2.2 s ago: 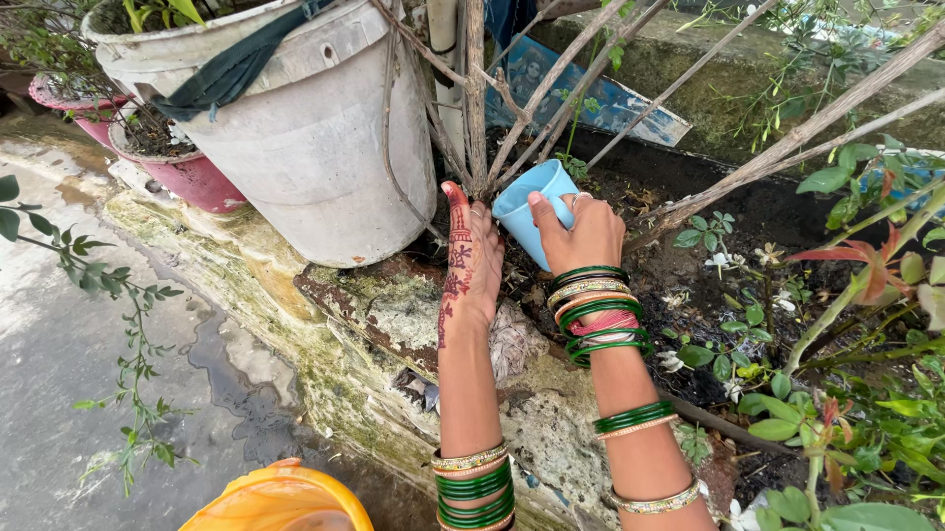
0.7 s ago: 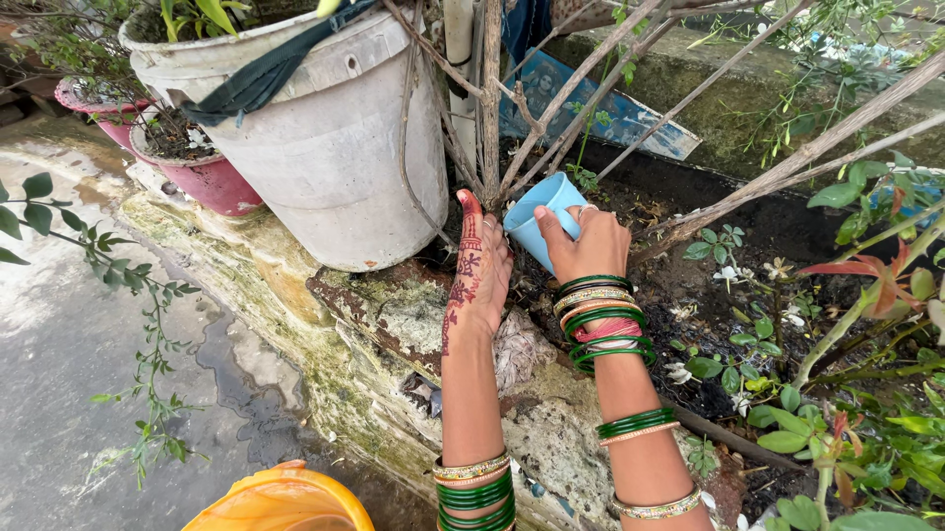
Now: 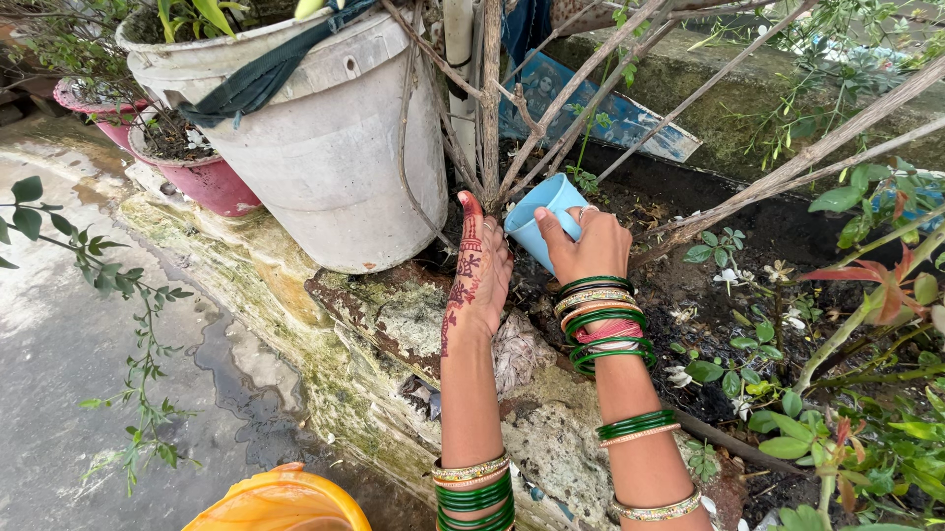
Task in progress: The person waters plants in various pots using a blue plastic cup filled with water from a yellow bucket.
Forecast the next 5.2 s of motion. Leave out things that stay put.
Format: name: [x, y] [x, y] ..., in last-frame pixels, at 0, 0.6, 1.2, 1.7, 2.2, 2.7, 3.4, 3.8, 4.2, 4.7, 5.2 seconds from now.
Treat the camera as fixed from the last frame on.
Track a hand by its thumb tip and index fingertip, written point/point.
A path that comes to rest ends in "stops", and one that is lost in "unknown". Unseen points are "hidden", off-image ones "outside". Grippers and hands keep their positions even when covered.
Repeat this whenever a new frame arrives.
left hand: [460, 208]/[490, 220] [469, 214]/[493, 219] [458, 208]/[480, 206] [457, 209]/[482, 206] [455, 208]/[484, 205] [456, 211]/[483, 206] [462, 211]/[483, 205] [462, 202]/[474, 205] [480, 196]/[483, 208] stops

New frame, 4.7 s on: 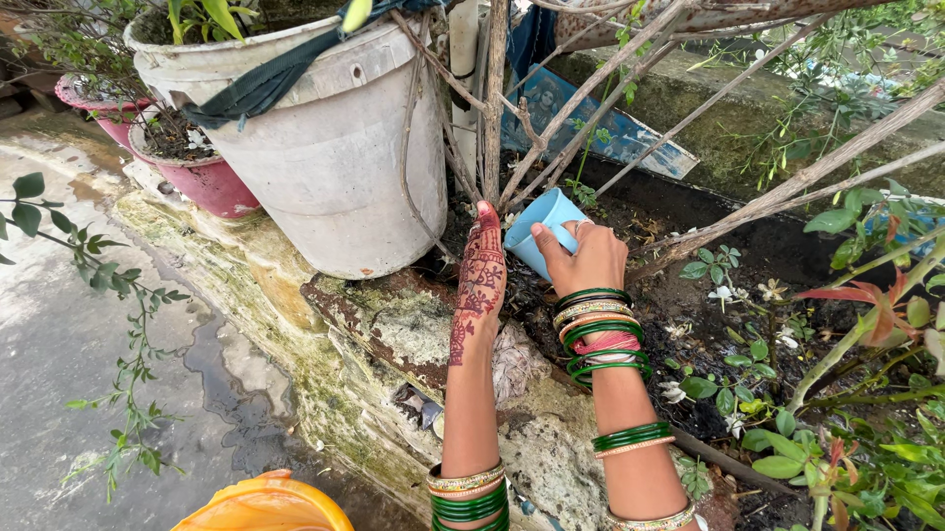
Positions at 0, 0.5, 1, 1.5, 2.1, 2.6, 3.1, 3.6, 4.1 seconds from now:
right hand: [535, 226]/[572, 259] [534, 226]/[565, 254] [532, 227]/[566, 256] [531, 227]/[571, 258] [531, 227]/[570, 258] [532, 224]/[567, 236] [532, 228]/[567, 252] stops

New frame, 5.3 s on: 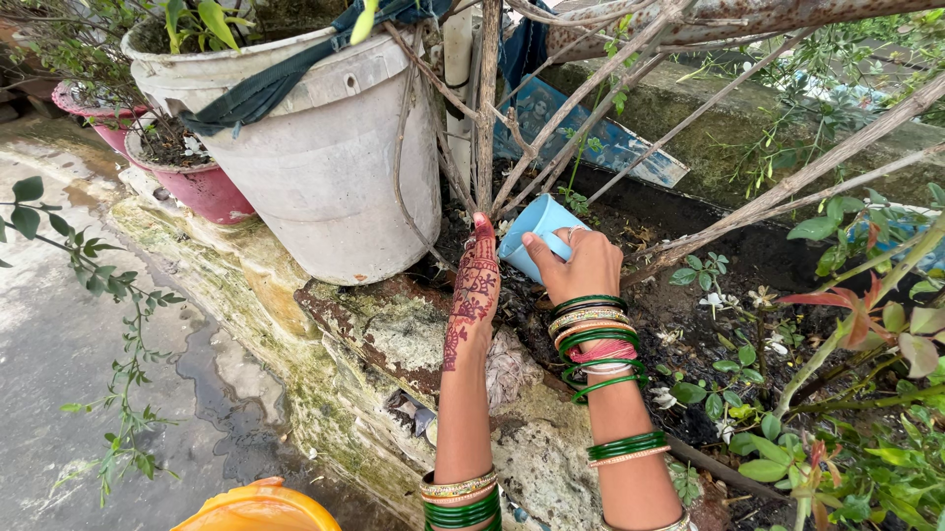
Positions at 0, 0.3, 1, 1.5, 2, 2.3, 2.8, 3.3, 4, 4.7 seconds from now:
right hand: [526, 234]/[564, 259] [526, 237]/[565, 261] [525, 234]/[562, 257] [524, 235]/[560, 250] [524, 235]/[562, 249] [522, 234]/[558, 242] [524, 234]/[561, 237] [523, 236]/[561, 235] [524, 234]/[565, 256] [525, 233]/[567, 259]

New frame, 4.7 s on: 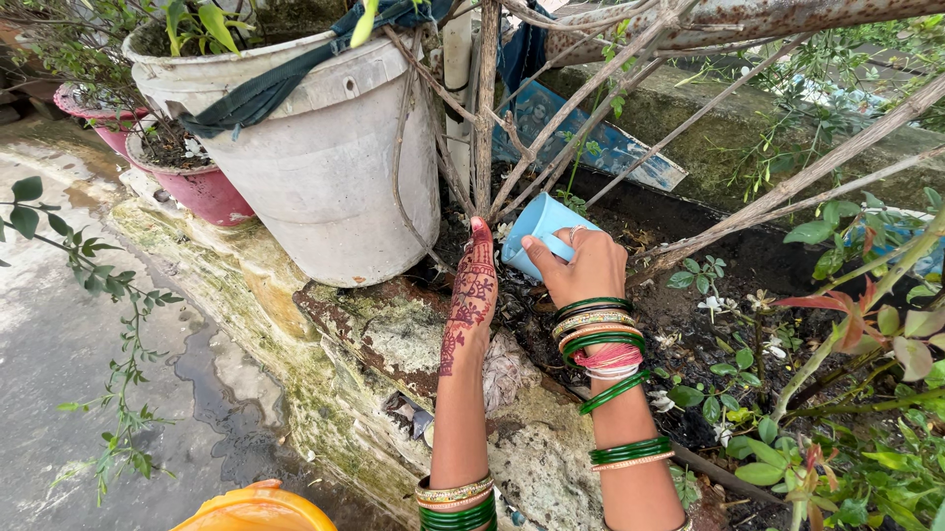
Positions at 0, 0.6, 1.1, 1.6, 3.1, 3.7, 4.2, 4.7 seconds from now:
right hand: [525, 239]/[567, 264] [523, 241]/[557, 254] [523, 244]/[559, 259] [522, 246]/[557, 251] [522, 244]/[557, 253] [521, 245]/[557, 242] stops

